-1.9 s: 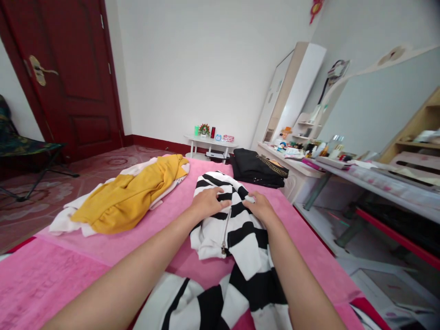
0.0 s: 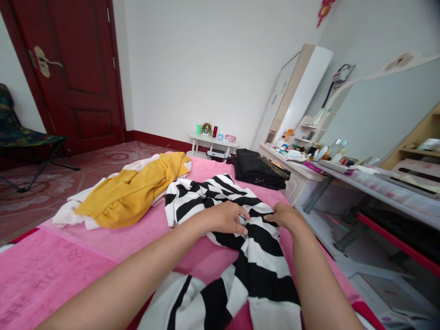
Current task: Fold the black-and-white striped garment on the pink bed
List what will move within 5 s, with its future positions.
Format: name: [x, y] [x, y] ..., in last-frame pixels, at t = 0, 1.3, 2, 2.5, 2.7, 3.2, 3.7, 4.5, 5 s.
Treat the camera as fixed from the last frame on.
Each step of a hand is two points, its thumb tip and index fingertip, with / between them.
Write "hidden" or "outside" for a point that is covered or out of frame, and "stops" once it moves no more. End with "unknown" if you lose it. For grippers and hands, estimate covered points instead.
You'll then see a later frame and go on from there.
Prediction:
black-and-white striped garment: [241, 242] [211, 195] [213, 198] [218, 207] [214, 203] [217, 201] [223, 253] [223, 238] [221, 239]
left hand: [246, 234]/[252, 222] [187, 184]/[187, 179] [221, 224]/[226, 207] [168, 225]/[194, 205] [170, 225]/[193, 206] [183, 190]/[186, 194] unknown
right hand: [266, 217]/[274, 214] [206, 231]/[202, 202] [224, 208]/[223, 206] [249, 188]/[249, 184] [228, 255]/[215, 215] [273, 210]/[266, 202] [300, 273]/[291, 284] [262, 203]/[259, 209] [254, 209]/[257, 207]

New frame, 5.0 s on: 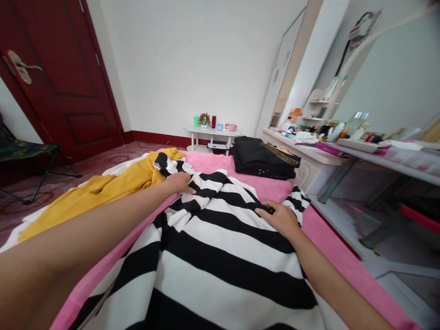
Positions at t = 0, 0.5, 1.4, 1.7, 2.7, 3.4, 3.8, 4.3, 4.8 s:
black-and-white striped garment: [220, 247] [213, 248] [216, 264] [218, 276] [211, 282] [196, 298] [217, 258] [213, 257] [219, 255]
left hand: [196, 192]/[190, 184] [153, 174]/[154, 171] [182, 194]/[187, 188] [160, 211]/[168, 210] [165, 207]/[177, 200] [123, 156]/[120, 146] [210, 199]/[207, 185] [208, 206]/[205, 194] [207, 206]/[204, 194]
right hand: [258, 209]/[261, 205] [267, 201]/[263, 206] [288, 203]/[277, 201] [291, 209]/[280, 202] [251, 224]/[242, 207] [292, 216]/[283, 206] [281, 195]/[287, 187] [301, 205]/[295, 202] [309, 232]/[305, 216]

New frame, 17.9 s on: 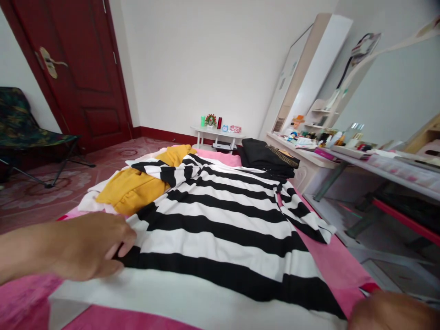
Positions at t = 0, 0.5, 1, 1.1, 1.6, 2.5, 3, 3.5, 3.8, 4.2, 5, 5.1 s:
black-and-white striped garment: hidden [228, 216] [225, 208] [225, 208] [224, 207] [212, 219] [221, 220] [221, 225] [216, 221] [214, 217] [230, 213] [232, 214]

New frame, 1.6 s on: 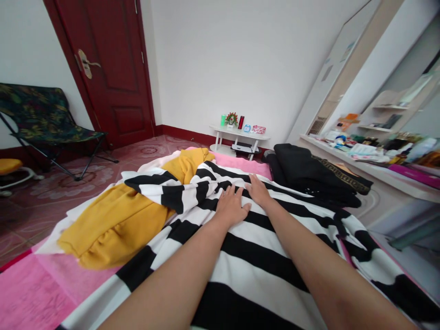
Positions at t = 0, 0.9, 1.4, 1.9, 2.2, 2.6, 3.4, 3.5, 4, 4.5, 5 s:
black-and-white striped garment: [249, 246] [235, 281] [251, 297] outside [244, 302] [240, 297] [277, 306] [277, 303] [263, 281] [277, 275] [278, 257]
left hand: [250, 205]/[243, 188] [203, 206]/[206, 189] [160, 128]/[147, 131] [285, 243]/[290, 226] [143, 263]/[141, 249] outside outside outside [245, 217]/[248, 206] [241, 221]/[240, 206] [241, 221]/[243, 207]
right hand: [247, 185]/[250, 176] [248, 234]/[248, 219] [250, 243]/[241, 245] [243, 251]/[236, 244] [242, 239]/[235, 231] [223, 201]/[228, 193] [263, 189]/[264, 181] [264, 190]/[267, 183] [256, 207]/[257, 193] [275, 219]/[265, 193] [279, 190]/[274, 187]

